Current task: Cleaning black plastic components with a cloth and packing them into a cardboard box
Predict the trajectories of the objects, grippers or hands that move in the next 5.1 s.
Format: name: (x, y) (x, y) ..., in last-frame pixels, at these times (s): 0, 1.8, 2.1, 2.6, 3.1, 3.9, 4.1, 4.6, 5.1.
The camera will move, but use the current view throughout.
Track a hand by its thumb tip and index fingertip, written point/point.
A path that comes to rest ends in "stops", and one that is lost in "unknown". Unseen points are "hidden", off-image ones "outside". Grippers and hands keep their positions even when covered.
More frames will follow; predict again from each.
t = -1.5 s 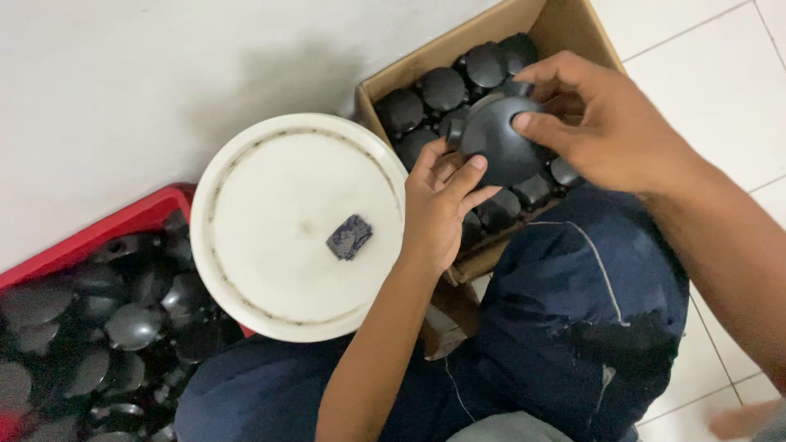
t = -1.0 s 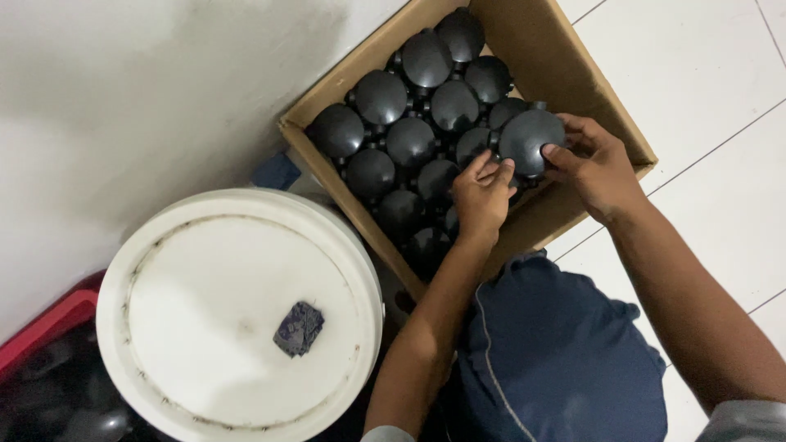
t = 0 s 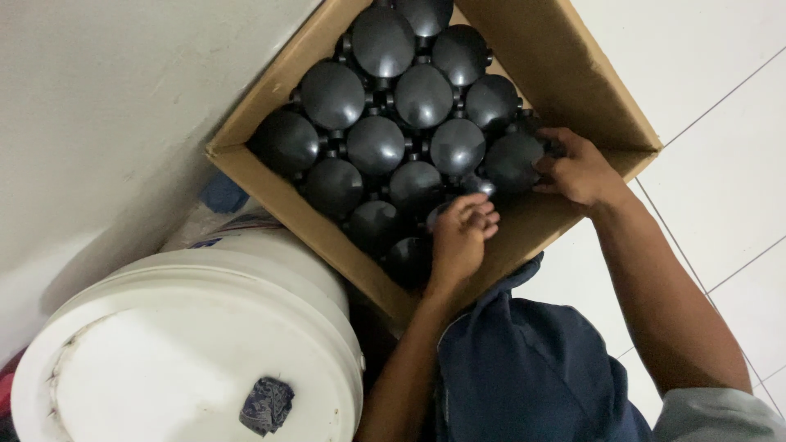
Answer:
round black plastic junction box: (515, 162) (521, 427) hidden hidden hidden hidden hidden hidden hidden
left hand: (484, 215)/(485, 196) outside outside outside outside outside outside outside outside
right hand: (531, 166)/(532, 138) (618, 407)/(619, 316) outside outside outside outside outside/(125, 440) outside outside

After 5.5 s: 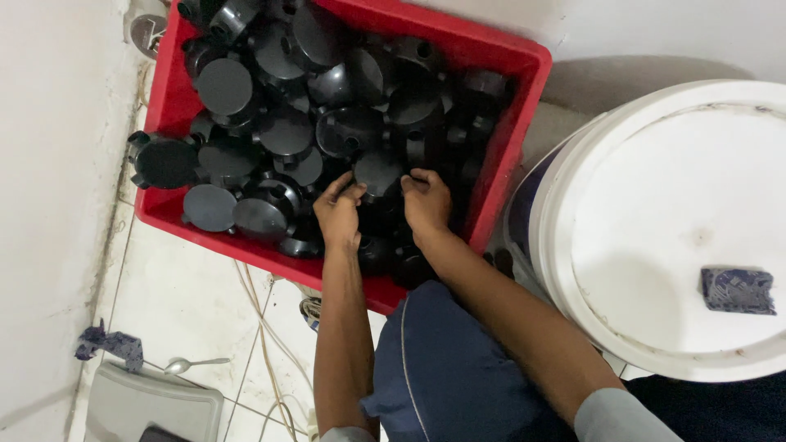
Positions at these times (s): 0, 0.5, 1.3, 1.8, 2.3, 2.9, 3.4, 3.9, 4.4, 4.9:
round black plastic junction box: (379, 173) (422, 199) (777, 275) (776, 274) outside outside outside outside (777, 316) (780, 317)
small folded dark patterned cloth: (738, 290) (738, 290) (738, 290) (725, 293) (761, 319) (754, 344) (782, 301) outside (736, 248) (729, 245)
left hand: (364, 184)/(353, 174) (400, 214)/(391, 184) (705, 277)/(682, 235) (722, 264)/(699, 223) outside outside (769, 345)/(766, 226) (738, 351)/(741, 239) (738, 345)/(740, 231) (725, 345)/(733, 229)
right hand: (403, 177)/(411, 171) (455, 214)/(462, 191) outside outside outside outside outside outside (765, 315)/(745, 289) (772, 306)/(747, 285)

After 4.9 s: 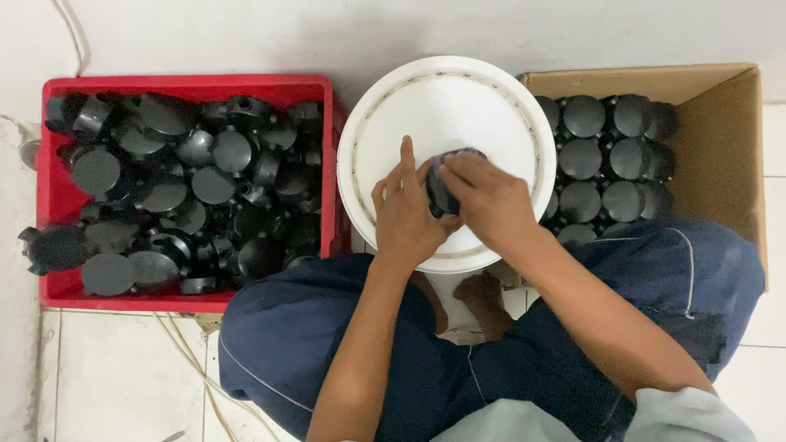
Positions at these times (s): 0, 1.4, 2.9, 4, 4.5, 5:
small folded dark patterned cloth: (457, 160) (470, 197) (462, 154) (516, 192) (481, 218) (491, 200)
left hand: (460, 222)/(405, 141) (459, 221)/(403, 141) (459, 222)/(406, 142) (464, 194)/(448, 175) stops
right hand: (461, 183)/(443, 175) (482, 218)/(464, 210) (460, 178)/(445, 174) (519, 194)/(509, 183) (485, 225)/(473, 219) (466, 247)/(458, 250)

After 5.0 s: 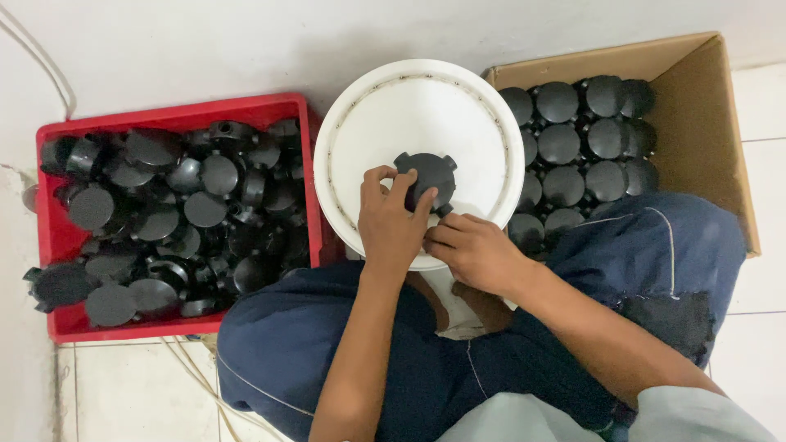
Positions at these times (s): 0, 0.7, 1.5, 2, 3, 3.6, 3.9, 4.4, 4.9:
round black plastic junction box: (425, 182) (433, 179) (435, 181) (431, 189) (438, 186) (440, 196) (444, 194) (439, 191) (441, 181)
small folded dark patterned cloth: (463, 191) (474, 165) (454, 180) (454, 176) (485, 163) (468, 175) (478, 155) (462, 184) (498, 166)
left hand: (433, 188)/(414, 173) (442, 219)/(447, 174) (437, 210)/(431, 159) (424, 207)/(425, 163) (445, 200)/(430, 165) (454, 211)/(441, 177) (455, 211)/(441, 179) (449, 209)/(434, 177) (439, 198)/(410, 158)
right hand: (443, 239)/(435, 243) (469, 163)/(471, 154) (447, 173)/(456, 169) (445, 171)/(465, 171) (478, 158)/(489, 158) (456, 175)/(476, 175) (469, 152)/(485, 155) (471, 194)/(453, 193) (502, 174)/(503, 156)

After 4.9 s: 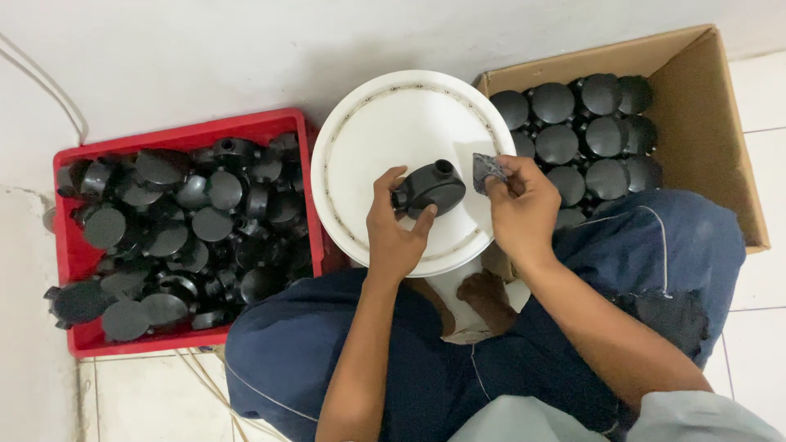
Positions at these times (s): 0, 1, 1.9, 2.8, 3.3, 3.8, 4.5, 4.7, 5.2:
small folded dark patterned cloth: (489, 172) (466, 196) (403, 184) (438, 153) (474, 184) (455, 172) (434, 197) (451, 167) (452, 173)
left hand: (431, 206)/(401, 168) (436, 196)/(403, 158) (427, 207)/(376, 155) (443, 217)/(390, 159) (449, 210)/(419, 155) (410, 180)/(441, 163) (397, 184)/(411, 157) (402, 182)/(417, 155) (395, 182)/(410, 154)
right hand: (492, 179)/(493, 162) (474, 197)/(467, 179) (422, 195)/(404, 192) (447, 177)/(429, 170) (496, 193)/(473, 185) (471, 192)/(451, 180) (444, 220)/(419, 214) (466, 185)/(444, 178) (468, 191)/(446, 181)

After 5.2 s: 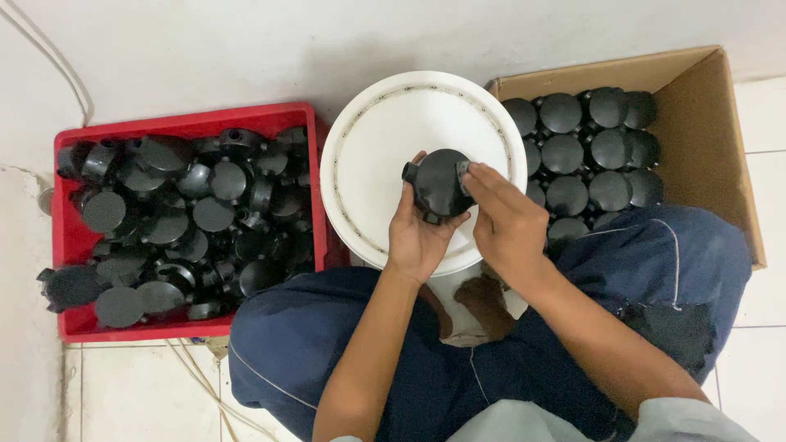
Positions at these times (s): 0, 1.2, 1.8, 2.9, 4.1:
round black plastic junction box: (442, 183) (401, 177) (425, 171) (671, 129) (646, 110)
small folded dark patterned cloth: (464, 176) (453, 207) (459, 207) (475, 198) (475, 198)
left hand: (405, 182)/(421, 156) (394, 174)/(393, 168) (422, 167)/(409, 166) (650, 154)/(622, 141) (640, 143)/(630, 136)
right hand: (479, 194)/(459, 183) (470, 216)/(448, 197) (461, 217)/(454, 192) (700, 142)/(717, 121) (654, 117)/(663, 124)

